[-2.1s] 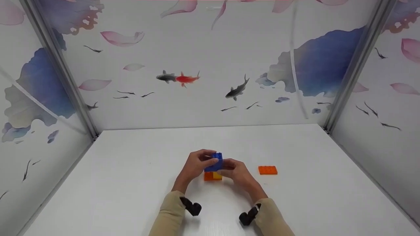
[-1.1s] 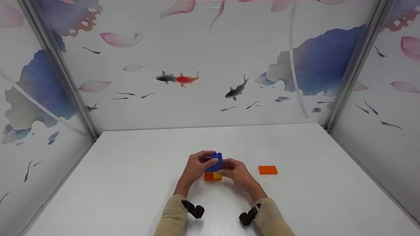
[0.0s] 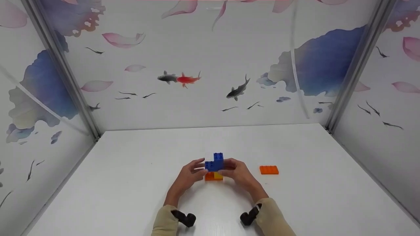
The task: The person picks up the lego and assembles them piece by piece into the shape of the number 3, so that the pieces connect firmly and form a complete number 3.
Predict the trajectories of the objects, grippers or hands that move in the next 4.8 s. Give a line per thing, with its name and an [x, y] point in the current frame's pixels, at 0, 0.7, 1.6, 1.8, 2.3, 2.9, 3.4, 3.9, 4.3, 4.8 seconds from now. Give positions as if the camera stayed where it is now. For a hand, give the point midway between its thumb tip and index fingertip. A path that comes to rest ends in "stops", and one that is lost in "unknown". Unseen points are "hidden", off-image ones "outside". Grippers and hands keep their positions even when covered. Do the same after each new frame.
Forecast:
right hand: [222, 166] [222, 166] [238, 165] [245, 162] [262, 154] [273, 160] [276, 166] [276, 169] [276, 171] [275, 166]

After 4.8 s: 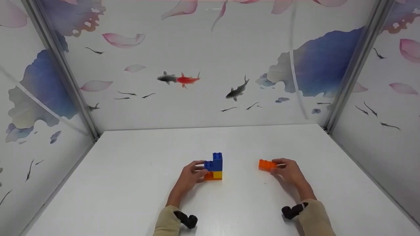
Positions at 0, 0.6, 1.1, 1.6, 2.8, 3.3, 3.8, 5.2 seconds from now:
flat orange lego brick: [267, 165] [262, 154] [251, 151] [239, 147] [214, 151] [211, 154] stops
right hand: [274, 166] [268, 156] [258, 153] [245, 150] [222, 151] [219, 153] stops

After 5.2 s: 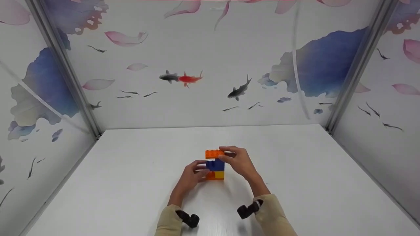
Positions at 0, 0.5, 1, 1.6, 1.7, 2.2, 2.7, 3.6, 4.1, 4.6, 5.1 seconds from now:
flat orange lego brick: [215, 154] [214, 154] [214, 154] [214, 154] [214, 154] [215, 154] [215, 154] [214, 155] [217, 154] [223, 151] [226, 153]
blue, yellow and orange lego assembly: [217, 168] [217, 168] [217, 168] [217, 168] [217, 168] [217, 168] [217, 168] [217, 168] [219, 169] [225, 170] [229, 172]
left hand: [212, 166] [212, 166] [212, 166] [212, 165] [212, 165] [212, 166] [212, 166] [213, 166] [214, 165] [220, 165] [223, 168]
right hand: [222, 153] [222, 152] [222, 152] [222, 152] [222, 152] [222, 152] [222, 153] [223, 153] [224, 153] [232, 154] [235, 158]

